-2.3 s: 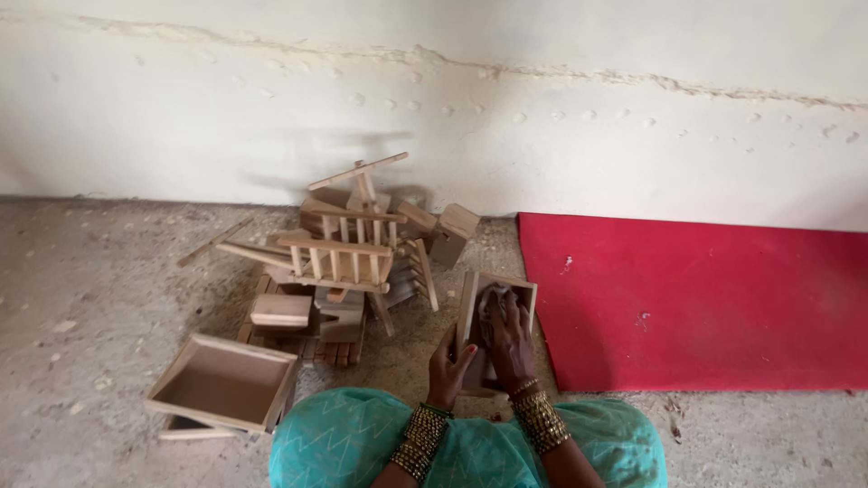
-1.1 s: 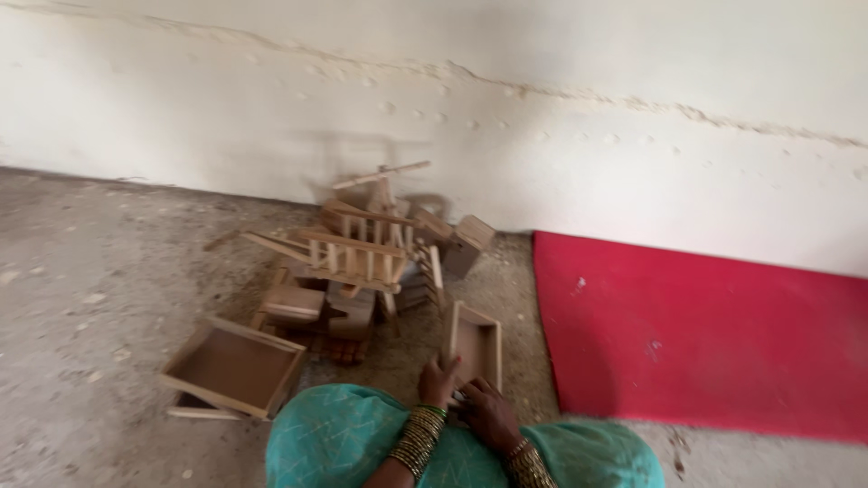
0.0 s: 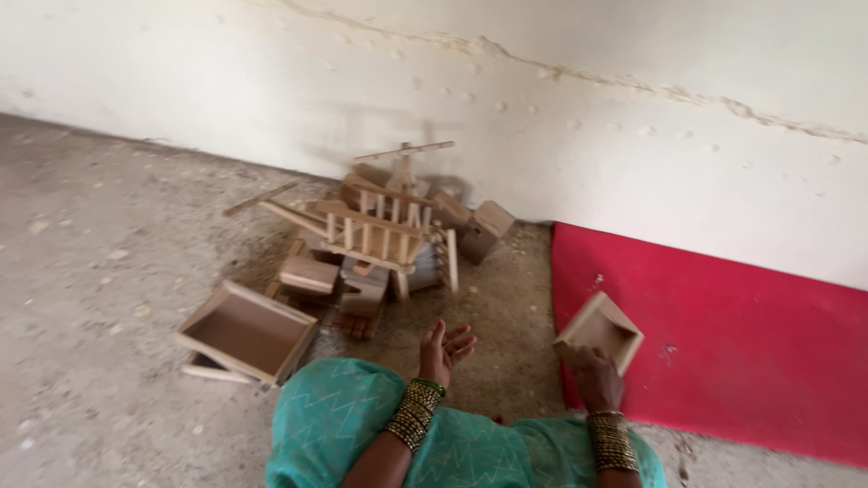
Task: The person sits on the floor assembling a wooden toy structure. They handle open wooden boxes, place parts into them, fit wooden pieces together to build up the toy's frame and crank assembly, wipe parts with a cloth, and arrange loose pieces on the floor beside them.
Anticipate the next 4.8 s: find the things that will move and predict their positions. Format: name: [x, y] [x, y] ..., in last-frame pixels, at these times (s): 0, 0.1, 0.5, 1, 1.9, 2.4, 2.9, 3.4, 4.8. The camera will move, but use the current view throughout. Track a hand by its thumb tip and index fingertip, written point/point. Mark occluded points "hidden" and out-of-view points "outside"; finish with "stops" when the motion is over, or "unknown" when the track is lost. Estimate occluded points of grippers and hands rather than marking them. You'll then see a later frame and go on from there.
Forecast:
small open wooden tray: [599, 336] [604, 339] [608, 343] [620, 347] stops
small open wooden tray: [248, 332] [248, 332] [248, 332] [248, 332] [245, 332] [273, 308] [473, 349] [479, 357] [496, 362]
small grey wiping cloth: [570, 354] [570, 350] [573, 351] [598, 373] [597, 370] [604, 359] [559, 355] [464, 335] [474, 351]
left hand: [442, 320]/[442, 318] [441, 316]/[447, 311] [472, 342]/[476, 340] [459, 341]/[462, 339] [311, 348]/[293, 318] [241, 310]/[241, 308] [431, 318]/[447, 332] [431, 326]/[448, 337] [473, 356]/[465, 345]
right hand: [577, 362]/[578, 352] [576, 360]/[580, 351] [578, 352]/[580, 352] [599, 368]/[602, 369] [597, 364]/[596, 364] [605, 355]/[605, 351] [561, 351]/[554, 339] [461, 355]/[465, 330] [481, 345]/[480, 336]

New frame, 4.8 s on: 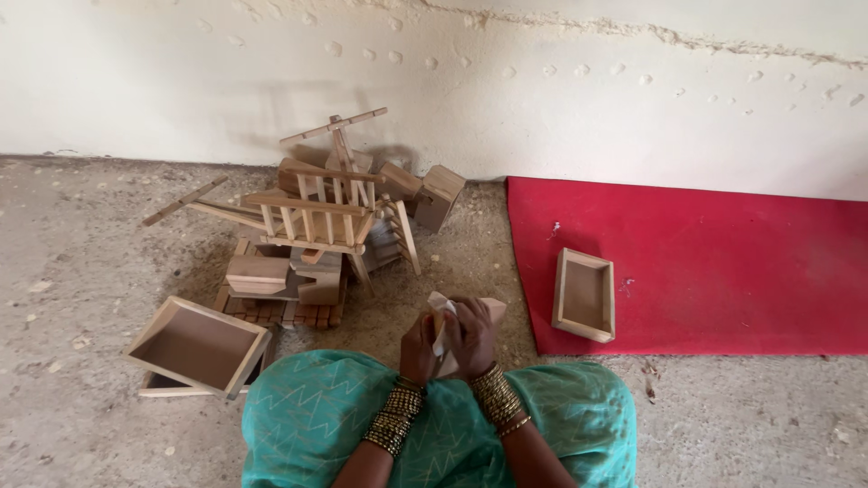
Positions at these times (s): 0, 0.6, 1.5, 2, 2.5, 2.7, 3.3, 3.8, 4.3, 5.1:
small open wooden tray: [464, 325] [466, 339] [473, 343] [494, 331] [477, 343] [489, 327] [475, 332] [475, 331] [478, 347] [450, 304]
small grey wiping cloth: [442, 319] [496, 310] [520, 326] [473, 344] [489, 326] [533, 303] [509, 334] [509, 333] [513, 333] [440, 337]
left hand: [443, 324]/[434, 314] [437, 323]/[440, 324] [430, 325]/[434, 326] [477, 364]/[465, 330] [469, 357]/[455, 318] [471, 354]/[458, 314] [454, 348]/[442, 325] [450, 351]/[434, 313] [446, 319]/[452, 318] [427, 306]/[422, 290]
right hand: [449, 312]/[446, 304] [510, 309]/[494, 293] [517, 291]/[513, 295] [479, 306]/[479, 309] [497, 301]/[494, 298] [538, 289]/[524, 290] [494, 316]/[487, 316] [497, 311]/[489, 311] [520, 304]/[508, 298] [450, 349]/[434, 321]

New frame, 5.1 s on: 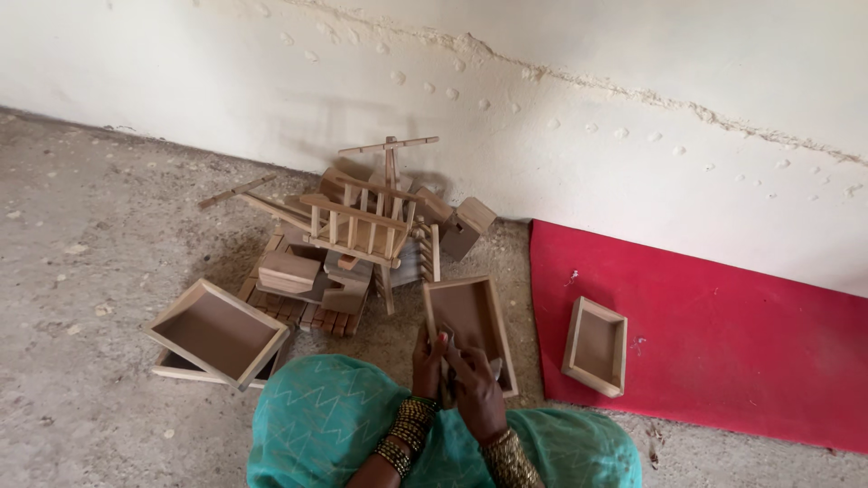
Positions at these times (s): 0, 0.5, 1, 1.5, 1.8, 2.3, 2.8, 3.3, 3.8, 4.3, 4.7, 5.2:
small open wooden tray: [469, 332] [476, 340] [463, 338] [659, 358] [673, 364] [663, 372] [668, 363] stops
small open wooden tray: [217, 332] [217, 332] [217, 332] [217, 332] [217, 332] [217, 332] [217, 332] [217, 332] [217, 332] [209, 322] [332, 307] [458, 338]
small grey wiping cloth: [454, 363] [475, 320] [443, 386] [615, 368] [643, 386] [619, 391] [678, 437] [674, 429] [600, 392] [578, 387] [561, 383] [514, 356]
left hand: [444, 331]/[440, 315] [456, 339]/[441, 318] [428, 328]/[433, 332] [451, 341]/[448, 325] [449, 347]/[448, 332] [450, 355]/[452, 343] [453, 360]/[453, 346] [454, 358]/[455, 346] [292, 326]/[284, 305] [249, 331]/[232, 340] [311, 334]/[306, 307] [427, 319]/[435, 319]
right hand: [462, 377]/[450, 346] [473, 342]/[481, 319] [449, 405]/[445, 382] [617, 368]/[609, 362] [644, 380]/[637, 376] [609, 369]/[624, 380] [646, 387]/[653, 389] [646, 377]/[647, 385] [557, 334]/[564, 354] [561, 343]/[568, 362] [562, 336]/[564, 356] [533, 339]/[535, 330]

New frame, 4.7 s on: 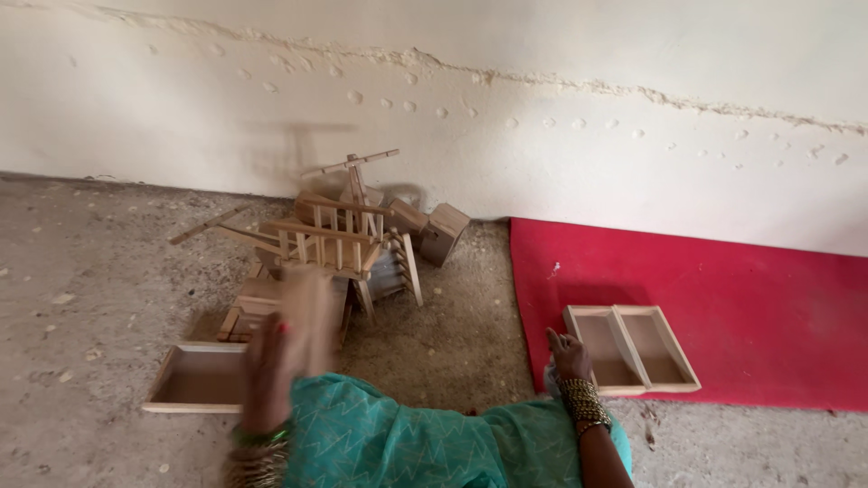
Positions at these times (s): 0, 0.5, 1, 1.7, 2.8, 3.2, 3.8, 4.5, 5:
small open wooden tray: [306, 325] [445, 342] [432, 348] [453, 359] [459, 366] [470, 367] [463, 368] [472, 363] [448, 355]
small grey wiping cloth: [552, 375] [500, 354] [459, 335] [463, 313] [504, 354] [517, 337] [455, 347] [502, 373] [455, 344]
left hand: [287, 353]/[280, 328] [410, 327]/[421, 326] [413, 324]/[414, 335] [429, 334]/[435, 350] [419, 330]/[418, 355] [446, 350]/[444, 344] [459, 372]/[447, 337] [427, 329]/[453, 327] [429, 330]/[407, 310]
right hand: [548, 329]/[552, 348] [517, 335]/[519, 325] [450, 326]/[459, 314] [468, 300]/[458, 297] [508, 332]/[492, 339] [519, 308]/[513, 327] [462, 321]/[461, 320] [505, 336]/[491, 334] [452, 356]/[450, 339]

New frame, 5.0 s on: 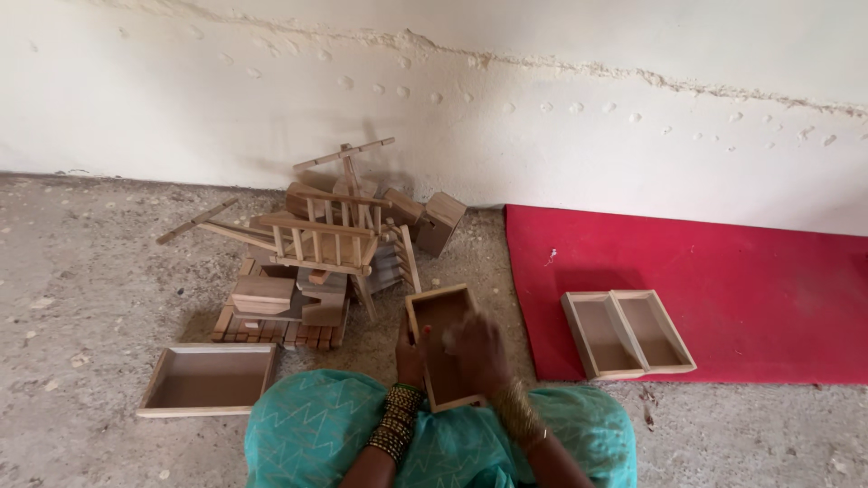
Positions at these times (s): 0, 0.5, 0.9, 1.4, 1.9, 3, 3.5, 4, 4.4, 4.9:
small open wooden tray: [449, 346] [454, 351] [429, 322] [441, 330] [506, 300] [667, 335] [664, 322] stops
small grey wiping cloth: [457, 335] [448, 309] [429, 367] [457, 358] [500, 333] [639, 352] [649, 351] [641, 345] [644, 344] [677, 370]
left hand: [429, 322]/[406, 303] [434, 327]/[410, 303] [403, 317]/[380, 301] [407, 321]/[390, 304] [420, 324]/[408, 309] [423, 338]/[413, 322] [427, 342]/[420, 326] [428, 342]/[419, 325] [429, 342]/[420, 324] [417, 331]/[411, 310]
right hand: [454, 347]/[452, 330] [451, 323]/[448, 308] [416, 387]/[419, 375] [447, 395]/[436, 375] [500, 351]/[485, 341] [625, 353]/[648, 353] [642, 339]/[647, 340] stops

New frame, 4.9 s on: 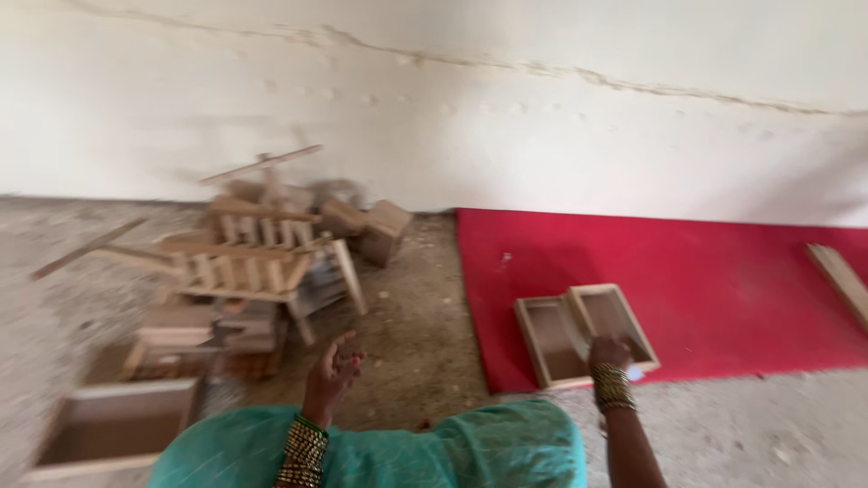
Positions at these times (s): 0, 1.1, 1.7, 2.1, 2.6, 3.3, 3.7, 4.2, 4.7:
small open wooden tray: [118, 427] [98, 407] [362, 342] [364, 364] [364, 364] [369, 366] [386, 373] [401, 379] [417, 367]
small grey wiping cloth: [629, 371] [493, 365] [478, 365] [415, 360] [359, 333] [365, 335] [403, 323] [442, 349] [462, 316]
left hand: [359, 352]/[355, 329] [79, 383]/[92, 389] [340, 342]/[358, 333] [340, 348]/[340, 358] [333, 339]/[350, 355] [335, 343]/[350, 362] [365, 346]/[369, 363] [374, 351]/[379, 353] [379, 347]/[367, 379]
right hand: [589, 341]/[596, 345] [490, 341]/[482, 349] [475, 333]/[476, 347] [422, 340]/[414, 332] [349, 343]/[350, 324] [363, 344]/[358, 333] [408, 309]/[398, 308] [442, 332]/[433, 338] [463, 306]/[454, 306]

